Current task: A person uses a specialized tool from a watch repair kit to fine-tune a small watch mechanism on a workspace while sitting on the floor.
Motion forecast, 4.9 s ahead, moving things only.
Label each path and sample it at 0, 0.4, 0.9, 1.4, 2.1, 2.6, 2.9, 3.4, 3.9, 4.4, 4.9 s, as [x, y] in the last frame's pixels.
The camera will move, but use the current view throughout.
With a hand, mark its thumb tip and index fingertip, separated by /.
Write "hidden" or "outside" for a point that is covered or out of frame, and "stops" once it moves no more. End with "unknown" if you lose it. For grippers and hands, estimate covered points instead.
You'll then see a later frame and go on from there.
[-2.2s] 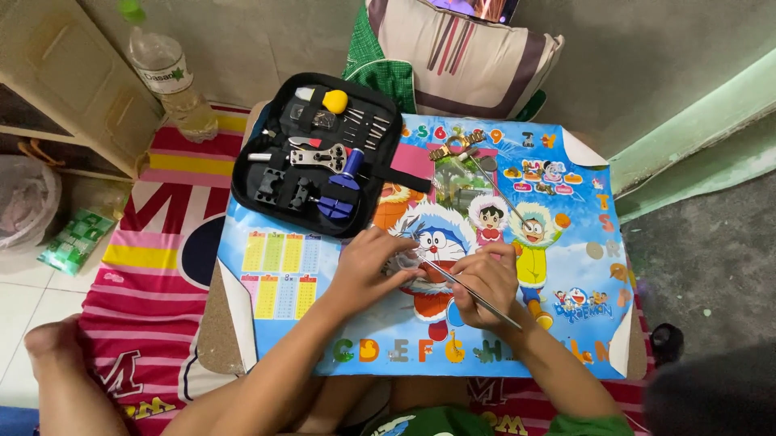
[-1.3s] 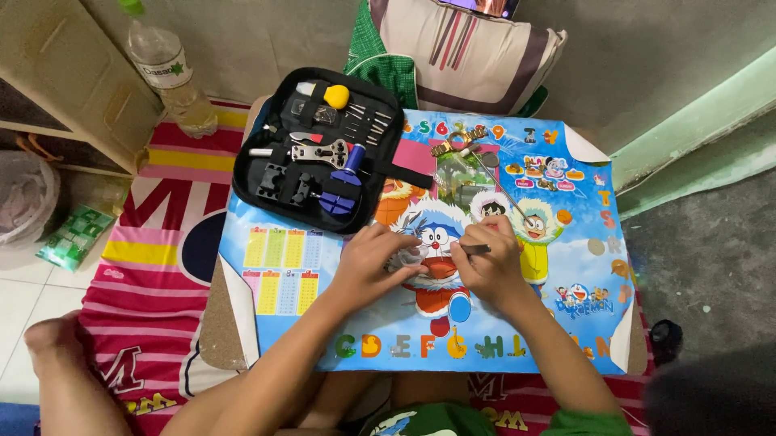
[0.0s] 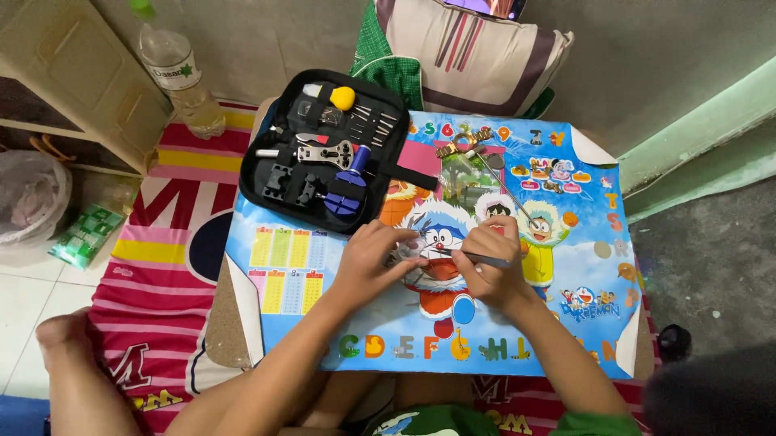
metal tweezers: [473, 257] [462, 258] [466, 264] [476, 287] [466, 254] [461, 254] stops
right hand: [449, 249]/[463, 264] [441, 248]/[462, 267] [445, 250]/[454, 266] [455, 272]/[455, 278] [445, 248]/[459, 261] [439, 248]/[453, 260] [439, 249]/[455, 261] [437, 251]/[456, 260] [439, 249]/[456, 261] [438, 255]/[453, 259] [440, 257]/[452, 261]

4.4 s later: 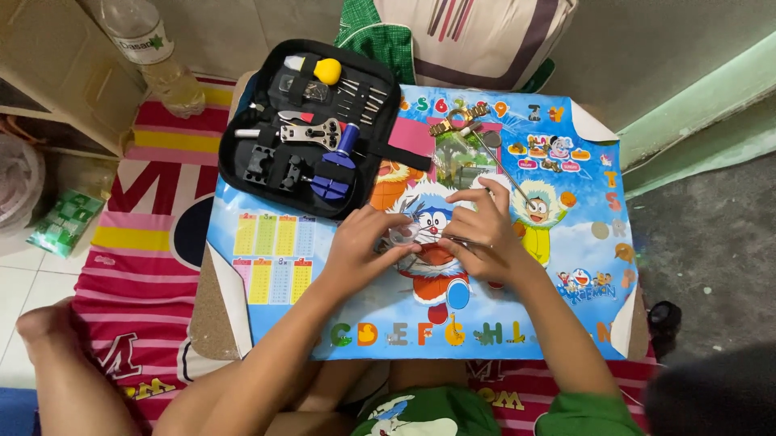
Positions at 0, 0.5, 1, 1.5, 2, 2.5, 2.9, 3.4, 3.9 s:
metal tweezers: [456, 240] [456, 239] [454, 239] [454, 240] [468, 230] [495, 241] [477, 244] [457, 242] [446, 243]
small watch movement in clear plastic holder: [401, 235] [401, 234] [401, 235] [401, 236] [402, 235] [402, 234] [399, 232] [391, 227] [382, 227]
left hand: [416, 247]/[411, 223] [415, 247]/[410, 222] [415, 247]/[409, 223] [415, 248]/[409, 222] [416, 247]/[410, 222] [415, 247]/[410, 222] [414, 245]/[410, 221] [408, 233]/[400, 212] [400, 226]/[391, 209]
right hand: [431, 237]/[447, 241] [434, 239]/[446, 242] [435, 239]/[446, 243] [435, 240]/[446, 244] [447, 228]/[445, 238] [479, 237]/[459, 246] [462, 238]/[447, 255] [435, 241]/[447, 247] [427, 240]/[440, 251]

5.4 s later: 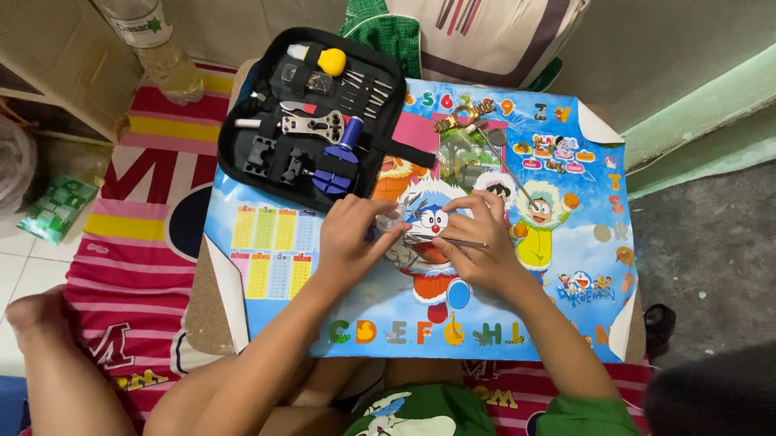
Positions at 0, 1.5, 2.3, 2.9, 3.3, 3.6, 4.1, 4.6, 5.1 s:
metal tweezers: [447, 241] [459, 257] [439, 247] stops
right hand: [428, 236]/[440, 251] [440, 248]/[447, 260] [420, 239]/[432, 249] stops

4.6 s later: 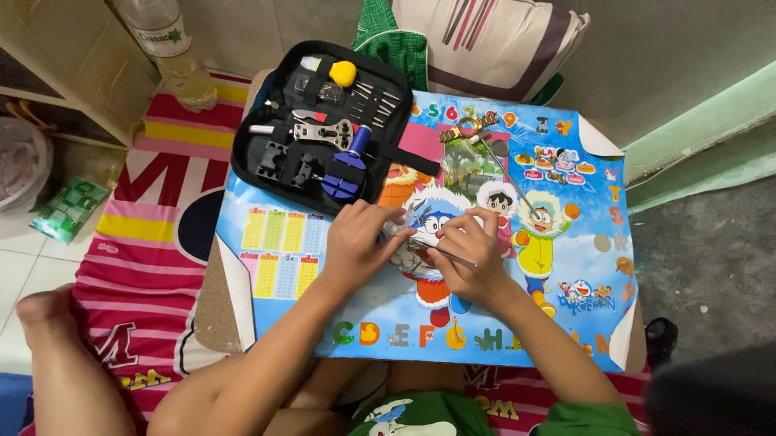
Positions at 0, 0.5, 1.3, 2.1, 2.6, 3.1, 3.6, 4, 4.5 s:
metal tweezers: [444, 252] [444, 254] [445, 250] [444, 251] [445, 250] [448, 249] [446, 246] [468, 248] [476, 259]
left hand: [408, 230]/[403, 211] [409, 231]/[403, 211] [408, 230]/[402, 212] [409, 230]/[405, 211] [411, 228]/[406, 210] [410, 228]/[405, 210] [411, 227]/[405, 210] [412, 228]/[408, 212] [422, 241]/[419, 216]
right hand: [426, 246]/[436, 258] [427, 246]/[437, 257] [430, 244]/[444, 257] [429, 243]/[441, 255] [429, 242]/[442, 255] [429, 240]/[444, 253] [431, 239]/[442, 253] [449, 234]/[456, 254] [456, 249]/[447, 253]

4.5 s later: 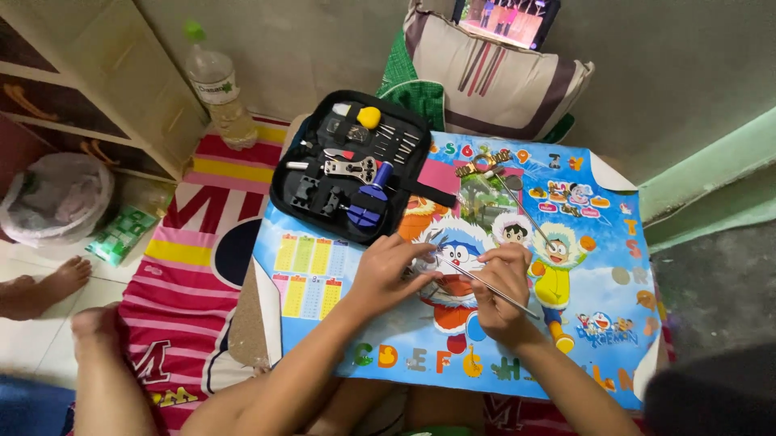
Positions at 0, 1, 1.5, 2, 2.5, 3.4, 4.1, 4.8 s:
metal tweezers: [490, 288] [496, 274] [476, 262] [469, 260] [470, 262] [472, 261] [482, 262] [483, 261]
small watch movement in clear plastic holder: [423, 263] [413, 255] stops
left hand: [438, 271]/[436, 247] [424, 262]/[425, 229] [419, 255]/[417, 224] [420, 255]/[416, 222] [421, 255]/[415, 222] [421, 256]/[416, 224] stops
right hand: [470, 278]/[462, 283] [479, 265]/[469, 271] [456, 250]/[465, 268] [451, 250]/[462, 267] [451, 252]/[462, 268] [454, 250]/[466, 268] [465, 250]/[474, 274] [463, 249]/[470, 276]

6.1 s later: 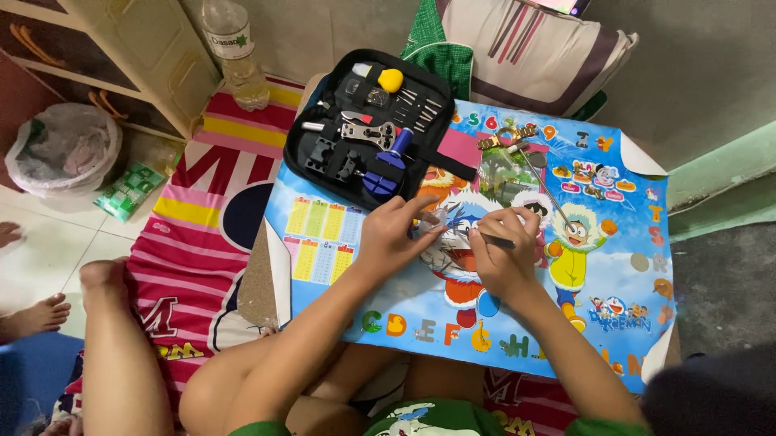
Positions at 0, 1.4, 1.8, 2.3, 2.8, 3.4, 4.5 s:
metal tweezers: [485, 237] [497, 261] [498, 260] [494, 238] [484, 243] [476, 249] [491, 261]
left hand: [436, 227]/[437, 199] [445, 240]/[446, 208] [437, 236]/[445, 208] [438, 231]/[444, 208] [431, 223]/[429, 194] [431, 220]/[429, 193] [446, 239]/[447, 211]
right hand: [470, 225]/[474, 243] [481, 249]/[480, 271] [480, 247]/[481, 267] [476, 226]/[488, 254] [464, 229]/[474, 250] [459, 235]/[470, 252] [476, 255]/[470, 261]

